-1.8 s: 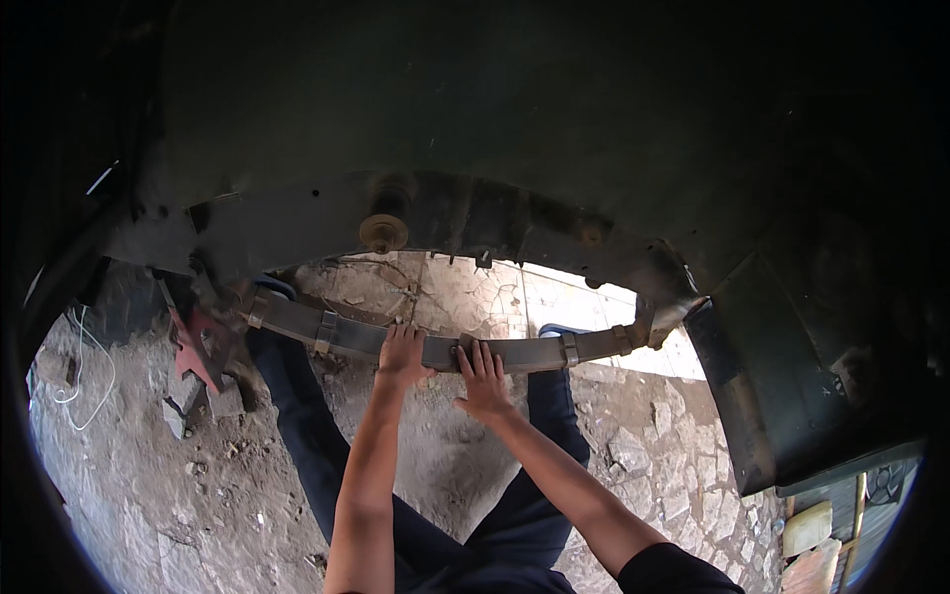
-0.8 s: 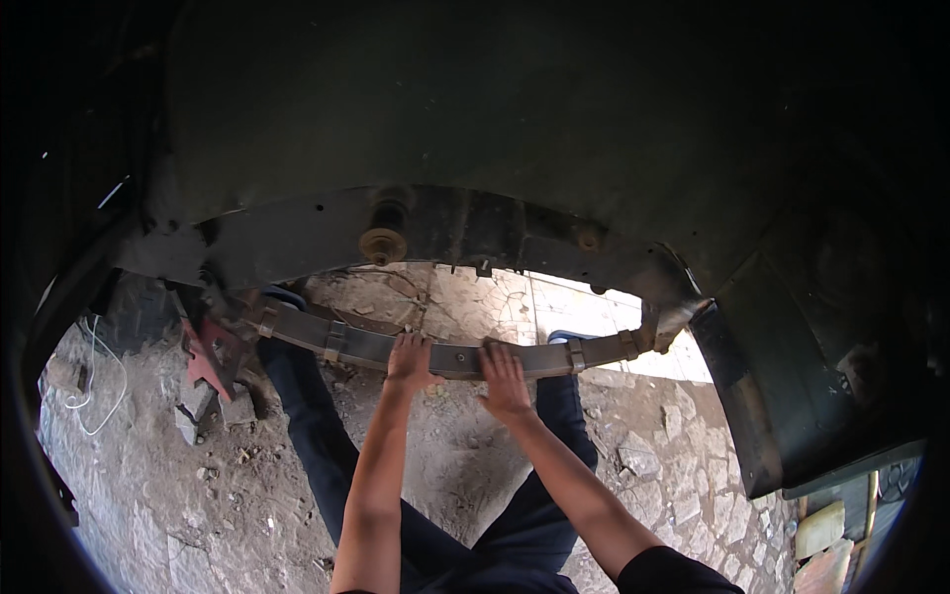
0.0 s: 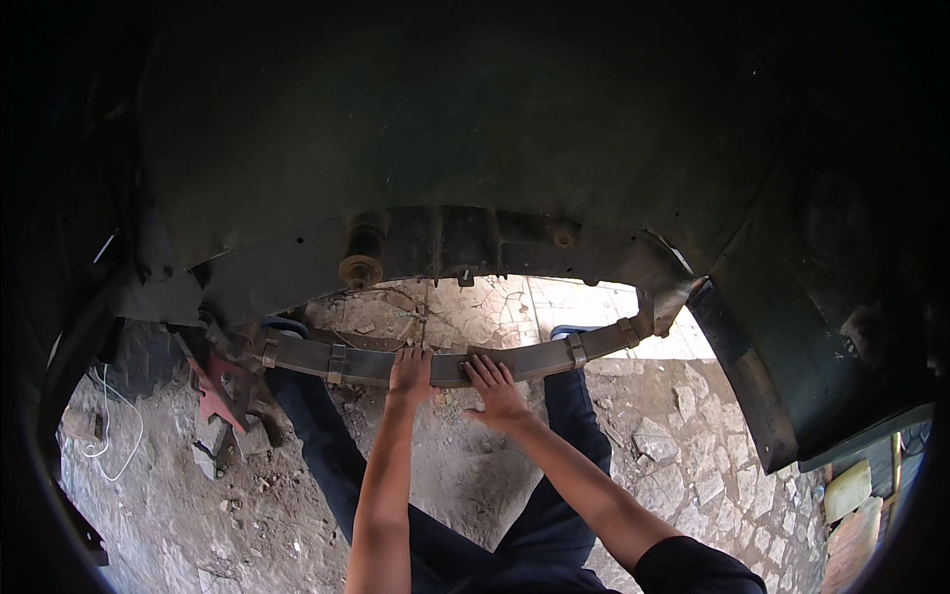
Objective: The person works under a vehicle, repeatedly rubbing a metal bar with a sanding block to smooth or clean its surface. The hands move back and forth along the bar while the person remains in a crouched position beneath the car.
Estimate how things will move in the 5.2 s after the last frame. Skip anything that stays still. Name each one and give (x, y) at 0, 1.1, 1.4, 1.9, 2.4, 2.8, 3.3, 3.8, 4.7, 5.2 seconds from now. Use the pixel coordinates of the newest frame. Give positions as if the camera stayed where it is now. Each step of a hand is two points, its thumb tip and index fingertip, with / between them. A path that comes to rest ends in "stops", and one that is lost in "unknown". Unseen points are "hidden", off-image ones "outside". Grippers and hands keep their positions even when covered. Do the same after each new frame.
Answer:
dark brown sandpaper piece: (481, 368) (495, 358) (500, 355) (507, 355) (510, 352) (496, 361) (515, 352) (512, 354) (520, 350) (490, 356)
right hand: (470, 408)/(476, 359) (476, 405)/(481, 357) (483, 402)/(484, 351) (493, 405)/(493, 354) (497, 402)/(495, 350) (490, 406)/(490, 356) (495, 401)/(498, 351) (488, 402)/(493, 353) (503, 395)/(501, 349) (470, 407)/(477, 353)

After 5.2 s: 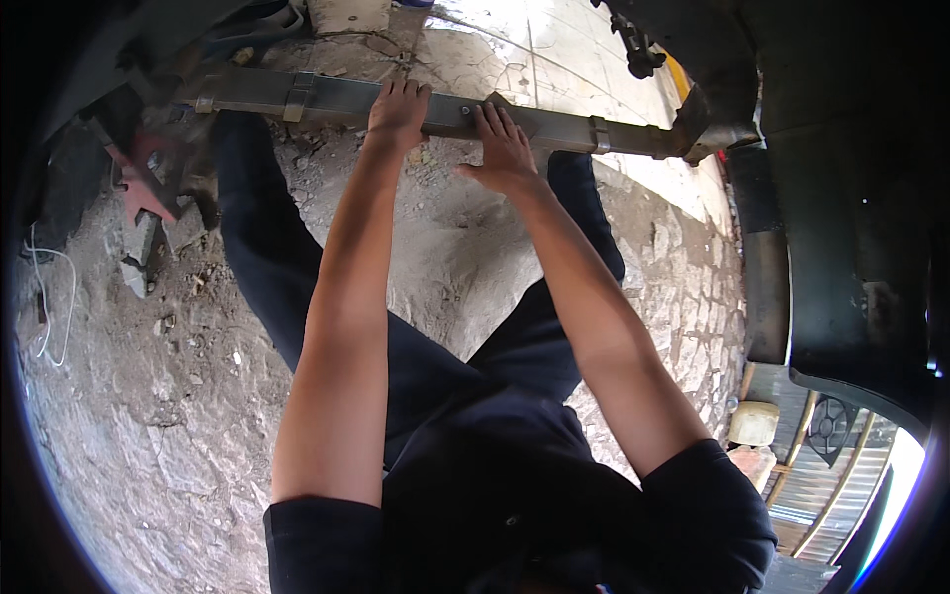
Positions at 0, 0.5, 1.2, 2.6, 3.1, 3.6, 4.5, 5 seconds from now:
dark brown sandpaper piece: (497, 114) (506, 115) (535, 117) (439, 117) (464, 116) (475, 108) (459, 116) (466, 112)
left hand: (423, 138)/(425, 89) (415, 141)/(424, 86) (404, 145)/(414, 89) (360, 145)/(371, 91) (358, 145)/(371, 91) (381, 108)/(356, 95) (348, 78)/(321, 91) (352, 81)/(299, 104)
right hand: (458, 170)/(482, 107) (484, 170)/(472, 109) (537, 167)/(513, 118) (455, 144)/(428, 124) (465, 159)/(451, 120) (469, 152)/(464, 115) (467, 162)/(449, 120) (469, 151)/(451, 121)

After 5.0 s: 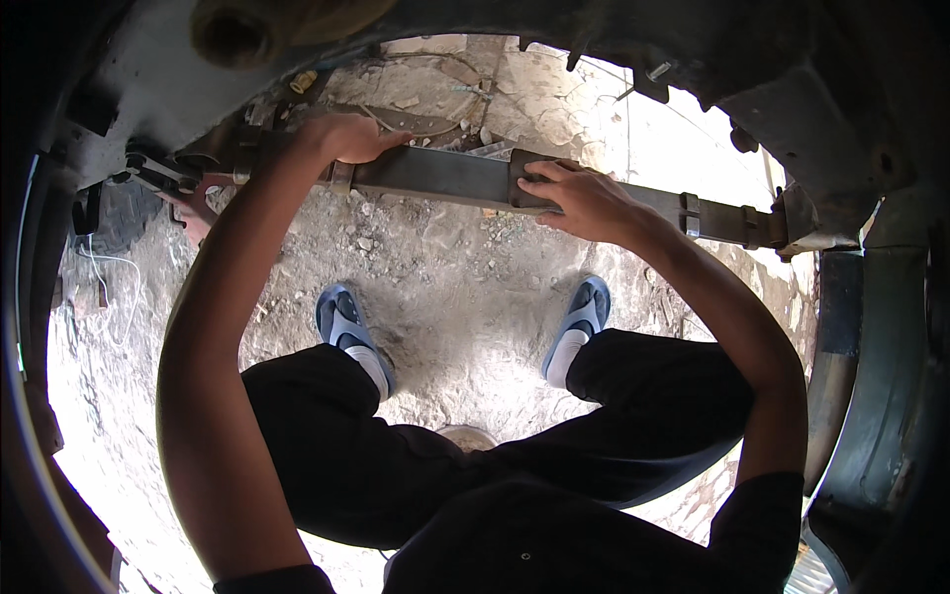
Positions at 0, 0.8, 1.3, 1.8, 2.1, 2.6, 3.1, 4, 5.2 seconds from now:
dark brown sandpaper piece: (540, 177) (558, 172) (555, 168) (542, 178) (539, 178) (548, 171) (519, 188) (529, 190) (547, 182)
left hand: (411, 133)/(357, 151) (411, 133)/(363, 149) (412, 131)/(364, 148) (412, 132)/(365, 146) (414, 131)/(365, 147) (412, 132)/(365, 148) (410, 134)/(375, 144) stops
right hand: (541, 225)/(524, 185) (569, 205)/(545, 173) (556, 200)/(537, 176) (538, 237)/(528, 183) (540, 247)/(527, 189) (541, 245)/(530, 184) (517, 245)/(503, 201) (533, 233)/(512, 181) (533, 233)/(533, 170)

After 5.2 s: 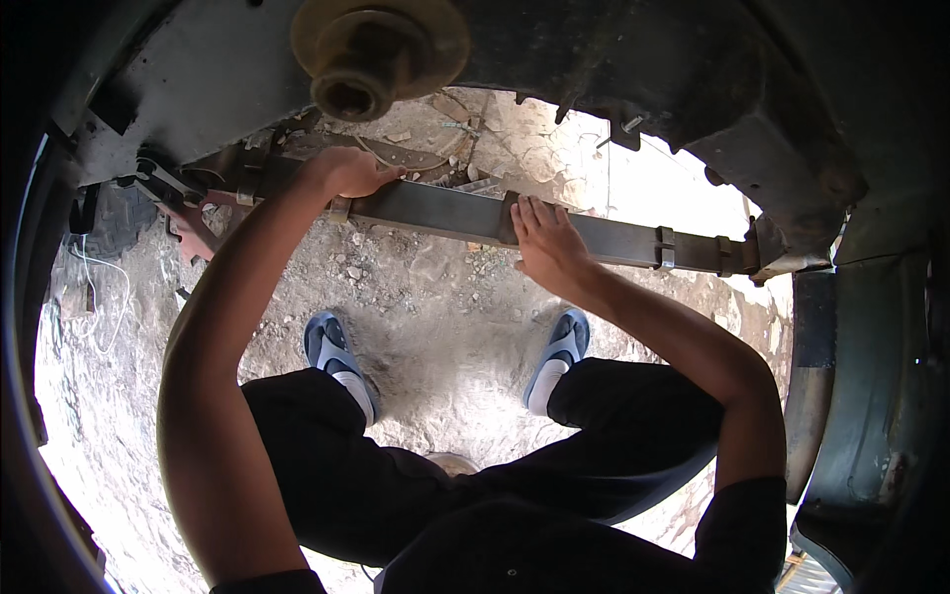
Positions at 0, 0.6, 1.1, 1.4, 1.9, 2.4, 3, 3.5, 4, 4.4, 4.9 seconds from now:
dark brown sandpaper piece: (530, 218) (521, 214) (532, 210) (522, 212) (529, 213) (524, 218) (519, 222) (545, 219) (556, 231) (550, 246) (509, 252)
right hand: (516, 267)/(517, 207) (512, 272)/(505, 207) (523, 267)/(515, 202) (523, 271)/(508, 206) (532, 259)/(511, 204) (520, 273)/(511, 212) (502, 279)/(508, 218) (517, 276)/(519, 211) (519, 298)/(507, 227) (514, 306)/(499, 236) (490, 317)/(468, 250)

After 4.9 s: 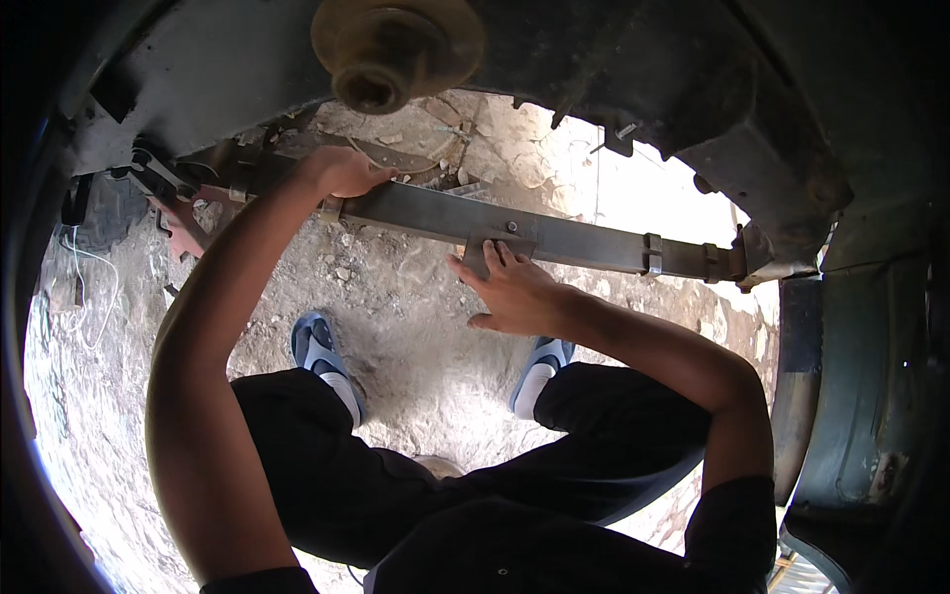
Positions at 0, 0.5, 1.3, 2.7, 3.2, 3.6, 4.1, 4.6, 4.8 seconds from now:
dark brown sandpaper piece: (497, 255) (491, 242) (506, 218) (530, 223) (535, 222) (536, 222) (540, 227) (534, 252) (518, 255)
right hand: (477, 320)/(456, 254) (486, 299)/(464, 235) (496, 277)/(487, 215) (509, 242)/(505, 211) (513, 250)/(508, 209) (516, 256)/(510, 208) (524, 259)/(518, 215) (514, 285)/(510, 239) (498, 290)/(493, 244)

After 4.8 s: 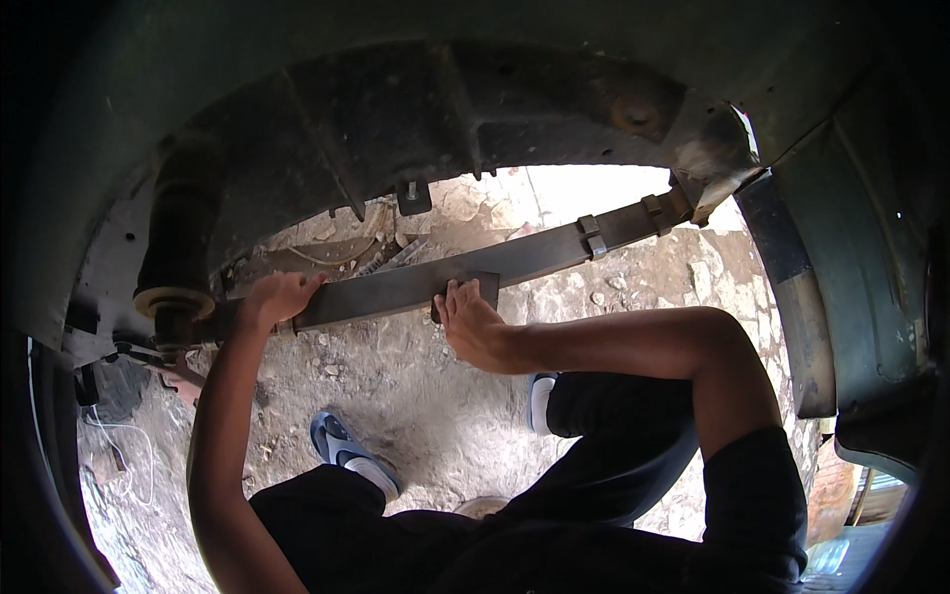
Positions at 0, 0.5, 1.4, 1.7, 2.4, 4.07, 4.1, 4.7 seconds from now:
dark brown sandpaper piece: (466, 296) (439, 270) (462, 257) (460, 251) (473, 253) (456, 278) (455, 282) (457, 272)
left hand: (321, 273)/(298, 291) (322, 273)/(299, 293) (334, 269)/(313, 283) stops
right hand: (461, 335)/(440, 296) (446, 323)/(420, 277) (470, 322)/(441, 266) (468, 311)/(443, 258) (476, 310)/(461, 251) (471, 322)/(442, 276) (472, 323)/(441, 278) (476, 319)/(445, 265)

